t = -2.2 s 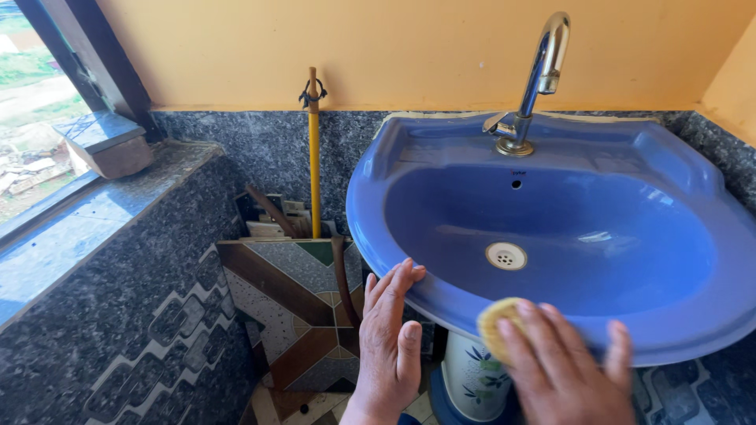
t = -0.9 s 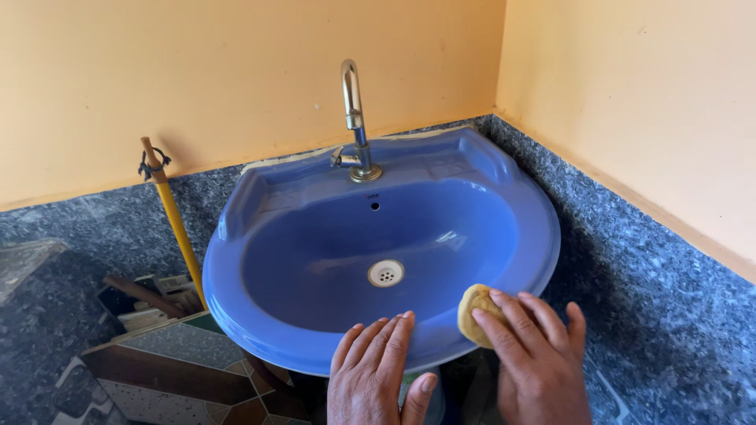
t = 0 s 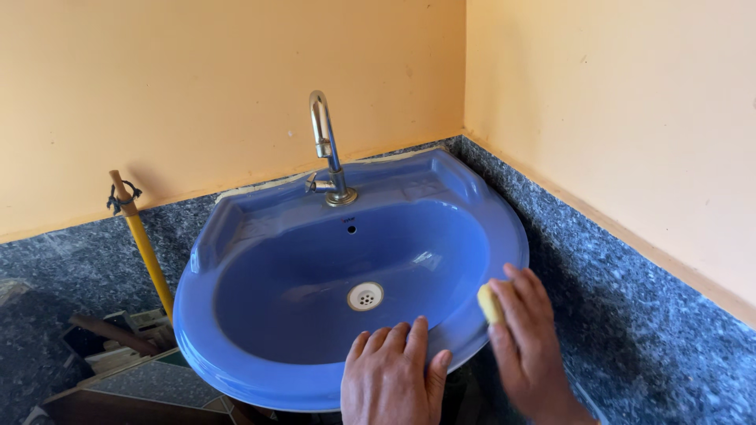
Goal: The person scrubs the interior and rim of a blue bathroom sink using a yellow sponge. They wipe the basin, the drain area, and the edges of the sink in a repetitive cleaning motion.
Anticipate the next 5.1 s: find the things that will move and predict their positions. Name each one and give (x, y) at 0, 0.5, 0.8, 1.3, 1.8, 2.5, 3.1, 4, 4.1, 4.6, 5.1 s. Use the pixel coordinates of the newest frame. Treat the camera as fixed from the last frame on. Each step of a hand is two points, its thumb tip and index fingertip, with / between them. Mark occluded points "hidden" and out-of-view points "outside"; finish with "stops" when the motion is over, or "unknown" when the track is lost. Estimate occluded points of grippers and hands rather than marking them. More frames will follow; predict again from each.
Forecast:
yellow sponge: (489, 306) (467, 342) (451, 326) (451, 314) (459, 293) (448, 291) (407, 361) (449, 312) (417, 345) (419, 348) (462, 300)
left hand: (445, 348)/(415, 315) (438, 347)/(411, 303) (428, 346)/(407, 316) (392, 344)/(371, 309) (360, 362)/(350, 387) (359, 354)/(349, 383) stops
right hand: (499, 323)/(498, 284) (460, 373)/(453, 325) (449, 359)/(440, 315) (465, 331)/(448, 295) (463, 306)/(454, 280) (453, 298)/(446, 273) (416, 395)/(397, 351) (445, 323)/(447, 278) (418, 366)/(415, 322) (418, 370)/(414, 326) (465, 307)/(464, 278)

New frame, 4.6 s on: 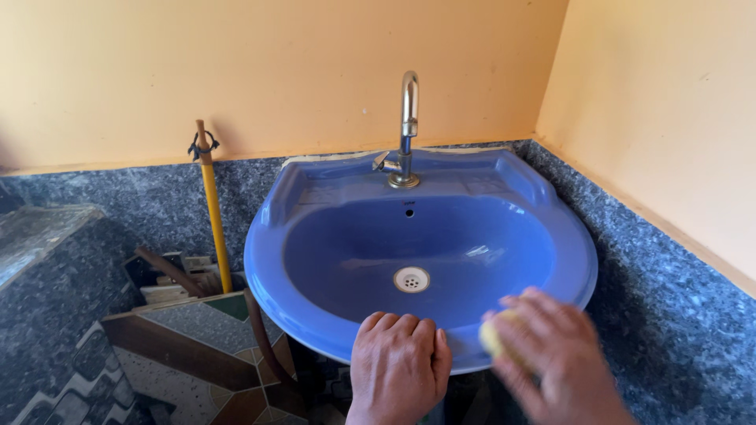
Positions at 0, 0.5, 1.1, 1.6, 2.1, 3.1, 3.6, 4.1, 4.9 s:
yellow sponge: (500, 336) (541, 299) (494, 342) (551, 303) (480, 360) (546, 291) (505, 324) (486, 368) (490, 372)
right hand: (497, 357)/(495, 315) (544, 306)/(546, 278) (498, 370)/(496, 331) (552, 310)/(561, 278) (473, 383)/(480, 345) (548, 296)/(550, 269) (513, 346)/(521, 306) (478, 402)/(474, 354) (483, 404)/(481, 356)

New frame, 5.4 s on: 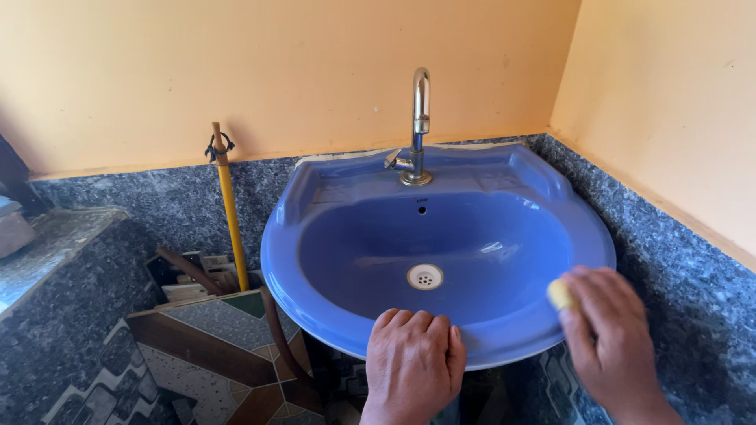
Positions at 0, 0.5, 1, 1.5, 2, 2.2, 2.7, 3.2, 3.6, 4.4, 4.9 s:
yellow sponge: (561, 295) (524, 316) (498, 309) (526, 287) (497, 308) (526, 294) (531, 292) (534, 281) (537, 292) (535, 304) (523, 345)
right hand: (565, 300)/(565, 275) (532, 332)/(535, 295) (504, 315)/(490, 299) (531, 285)/(535, 286) (501, 303)/(491, 311) (527, 290)/(532, 294) (526, 284)/(519, 292) (539, 285)/(529, 260) (537, 303)/(537, 272) (542, 319)/(546, 287) (510, 378)/(516, 335)

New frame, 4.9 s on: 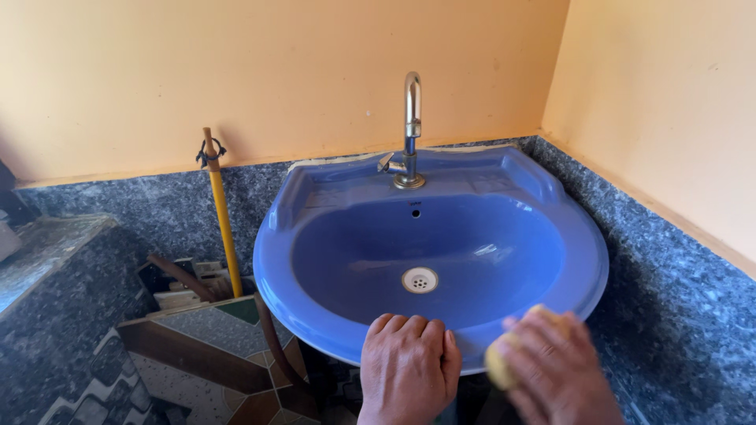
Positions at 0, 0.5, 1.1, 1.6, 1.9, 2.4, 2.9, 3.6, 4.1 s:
yellow sponge: (513, 352) (550, 309) (501, 361) (575, 306) (545, 319) (519, 344) (509, 357) (492, 364) (537, 319)
right hand: (501, 385)/(505, 341) (553, 318)/(564, 289) (498, 383)/(509, 352) (573, 314)/(586, 285) (552, 335)/(558, 301) (520, 364)/(536, 327) (509, 379)/(518, 345) (485, 397)/(485, 350) (543, 334)/(548, 298)

